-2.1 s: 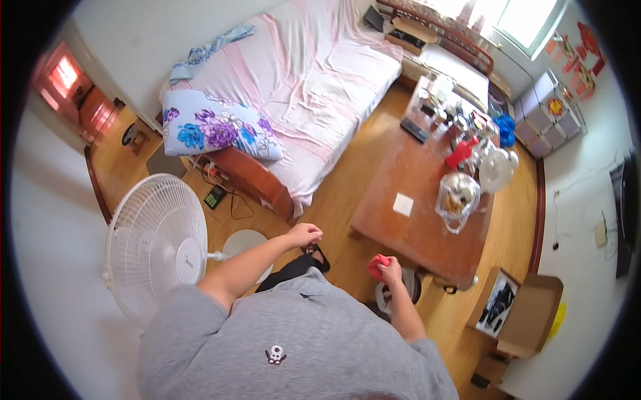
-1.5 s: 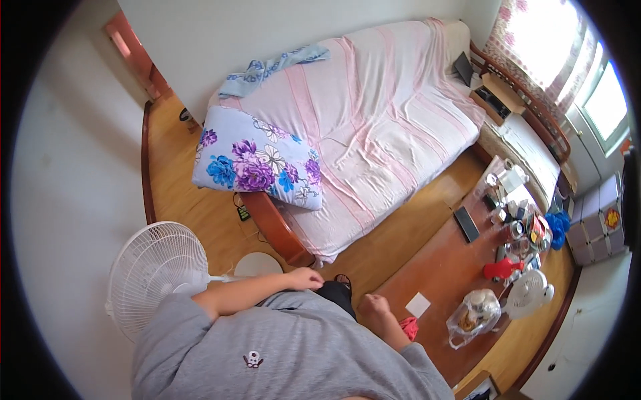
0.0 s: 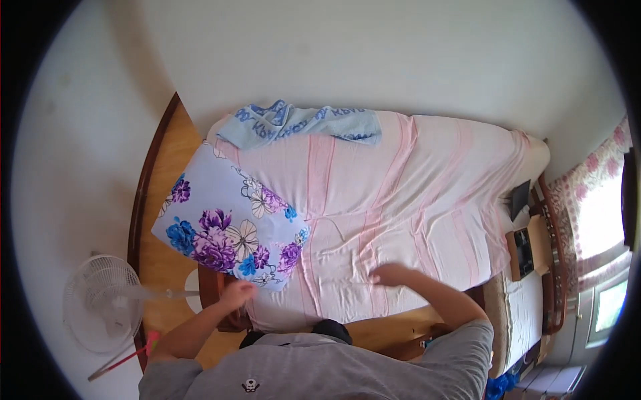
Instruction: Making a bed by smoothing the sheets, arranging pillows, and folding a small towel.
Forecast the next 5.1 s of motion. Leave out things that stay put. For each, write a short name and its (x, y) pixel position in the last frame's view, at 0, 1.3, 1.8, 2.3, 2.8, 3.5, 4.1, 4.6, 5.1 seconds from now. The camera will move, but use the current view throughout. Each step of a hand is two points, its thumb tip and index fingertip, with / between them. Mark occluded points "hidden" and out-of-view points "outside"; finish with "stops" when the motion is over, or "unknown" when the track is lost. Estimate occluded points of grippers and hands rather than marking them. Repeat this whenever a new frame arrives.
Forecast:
floral pillow: (232, 222) (229, 225) (300, 221) (373, 248) (458, 238) (441, 247) stops
small blue patterned towel: (298, 124) (298, 124) (298, 124) (298, 124) (298, 124) (298, 124) (338, 148) (357, 235) (357, 235)
pink striped sheet: (386, 215) (386, 215) (386, 215) (386, 215) (386, 215) (386, 215) (386, 215) (340, 203) (347, 208)
left hand: (254, 292)/(255, 289) (169, 235)/(174, 243) (282, 270)/(264, 251) (376, 298)/(375, 288) (323, 300)/(318, 296) (262, 267)/(260, 265) (222, 185)/(218, 181) (231, 126)/(220, 126) (225, 127)/(218, 130)
right hand: (374, 284)/(371, 279) (329, 194)/(330, 182) (313, 242)/(310, 239) (431, 224)/(420, 230) (527, 234)/(526, 234) (328, 145)/(334, 124) (367, 123)/(359, 126) (338, 123)/(340, 112) (346, 114)/(352, 110)

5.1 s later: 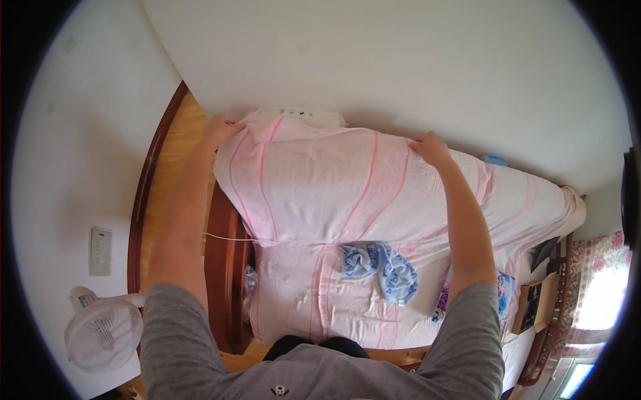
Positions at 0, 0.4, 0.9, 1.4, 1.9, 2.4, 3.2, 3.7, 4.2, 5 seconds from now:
pink striped sheet: (376, 225) (367, 222) (360, 225) (365, 226) (366, 228) (441, 221) stops
left hand: (244, 127)/(235, 126) (239, 124)/(236, 117) (228, 131)/(218, 129) (225, 114)/(219, 107) (262, 135)/(260, 122) (306, 325)/(305, 324) (311, 371)/(310, 367) (353, 368)/(353, 362) (328, 331)/(327, 329) (384, 344)/(380, 342)
right hand: (413, 142)/(420, 135) (423, 155)/(428, 151) (412, 128)/(417, 125) (405, 120)/(407, 131) (381, 132)/(387, 135) (330, 154)/(332, 131) (345, 197)/(335, 177) (433, 331)/(433, 324) (391, 376)/(389, 376) (378, 392)/(367, 390)

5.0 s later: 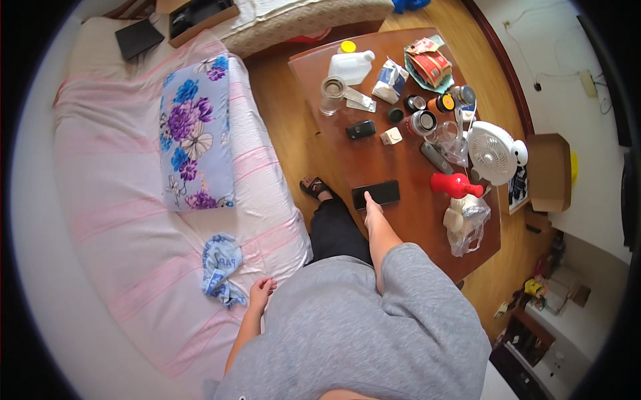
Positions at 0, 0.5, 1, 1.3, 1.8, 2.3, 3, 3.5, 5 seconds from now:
pink striped sheet: (160, 225) (160, 225) (160, 225) (160, 225) (160, 225) (160, 225) (160, 225) (231, 299) (247, 269)
black smartphone: (376, 194) (375, 194) (399, 177) (407, 176) (407, 176) hidden hidden hidden hidden
left hand: (270, 282)/(272, 280) (267, 283)/(269, 282) (269, 285)/(271, 283) (276, 291)/(278, 289) (284, 316)/(285, 313) (330, 323)/(330, 321) (332, 327)/(333, 323) (322, 322)/(325, 325) (357, 309)/(361, 306)
right hand: (362, 195)/(365, 203) (367, 186)/(374, 211) (388, 181)/(409, 190) (391, 195)/(400, 191) (306, 238)/(307, 235) (265, 236)/(264, 229) (239, 371)/(238, 370) (274, 332)/(270, 339) (321, 301)/(320, 300)

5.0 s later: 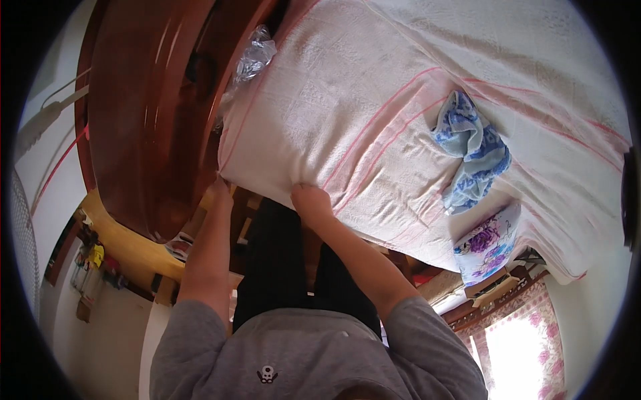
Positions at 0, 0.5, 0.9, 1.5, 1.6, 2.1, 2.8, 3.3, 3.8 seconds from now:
pink striped sheet: (421, 125) (424, 133) (419, 133) (410, 142) (413, 145) (430, 148) (447, 119) (441, 121) (447, 124)
left hand: (219, 169)/(217, 168) (223, 169)/(222, 166) (222, 166)/(220, 166) (298, 95)/(290, 69) (295, 80)/(277, 56) (320, 51)/(300, 26) (341, 60)/(329, 26) (347, 66)/(336, 27) (334, 8)/outside
right hand: (301, 197)/(302, 194) (401, 200)/(407, 201) (406, 209)/(408, 209) (420, 219)/(422, 222) (420, 222)/(422, 225) (436, 159)/(436, 157) (450, 141)/(457, 137) (468, 130)/(471, 132) (480, 115)/(484, 117)

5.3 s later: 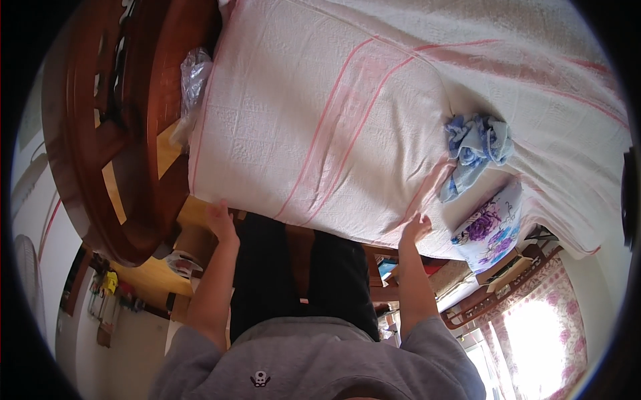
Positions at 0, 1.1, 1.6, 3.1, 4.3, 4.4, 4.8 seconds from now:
pink striped sheet: (411, 110) (406, 115) (405, 109) (480, 87) (474, 84) (467, 85) (453, 87)
left hand: (221, 199)/(219, 199) (220, 167)/(203, 152) (202, 149)/(192, 141) unknown
right hand: (416, 212)/(422, 216) (432, 185)/(442, 187) (442, 184)/(449, 185) unknown

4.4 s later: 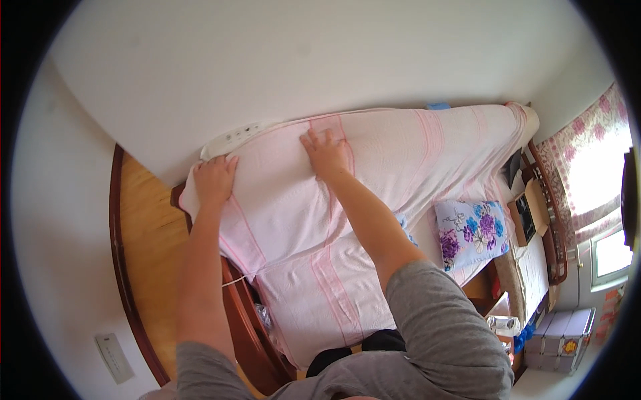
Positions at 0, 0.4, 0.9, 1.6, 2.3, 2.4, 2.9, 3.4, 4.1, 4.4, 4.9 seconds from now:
small blue patterned towel: (406, 228) (406, 228) (406, 228) (406, 228) (406, 228) (406, 228) (406, 228) (406, 228) (396, 236) (411, 250) (348, 266)
pink striped sheet: (356, 228) (374, 211) stops
left hand: (236, 161)/(226, 162) (233, 226)/(224, 205) (338, 348)/(333, 341) (393, 316)/(390, 315) (373, 325)/(371, 325) (382, 320)/(380, 320) (443, 295)/(438, 295) (423, 275)/(417, 272) (385, 235)/(380, 237) (394, 273)/(385, 264) (323, 297)/(303, 300)
right hand: (320, 170)/(306, 135) (343, 225)/(336, 204) (439, 317)/(441, 313) (451, 291)/(449, 287) (459, 273)/(457, 268) (462, 266)/(459, 262) (476, 194)/(474, 190) (459, 141)/(453, 117) (456, 138)/(446, 114) stops

